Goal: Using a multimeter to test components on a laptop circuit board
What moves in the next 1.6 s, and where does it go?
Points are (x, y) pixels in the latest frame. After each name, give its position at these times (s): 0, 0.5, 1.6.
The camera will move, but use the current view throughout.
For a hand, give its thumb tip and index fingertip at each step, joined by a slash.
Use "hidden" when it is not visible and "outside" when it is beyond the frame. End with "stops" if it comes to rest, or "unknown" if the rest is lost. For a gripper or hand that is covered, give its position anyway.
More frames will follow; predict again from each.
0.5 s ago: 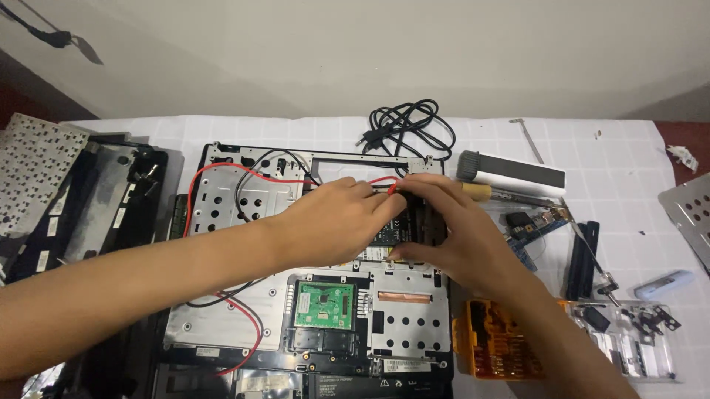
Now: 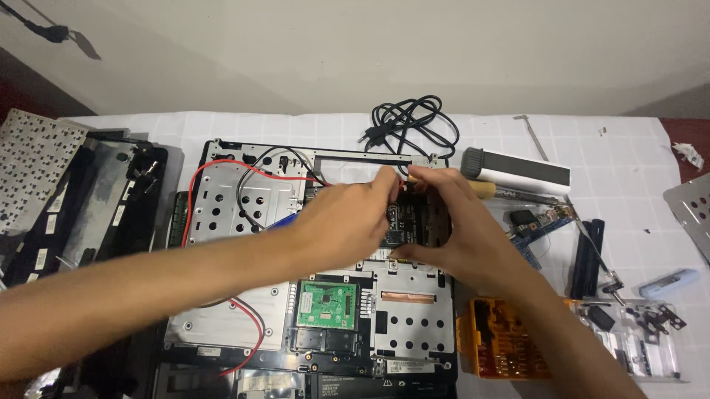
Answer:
black digital multimeter: (388, 225) (371, 222) (367, 218)
left hand: (376, 216)/(384, 197) (368, 229)/(382, 218) (310, 263)/(301, 233)

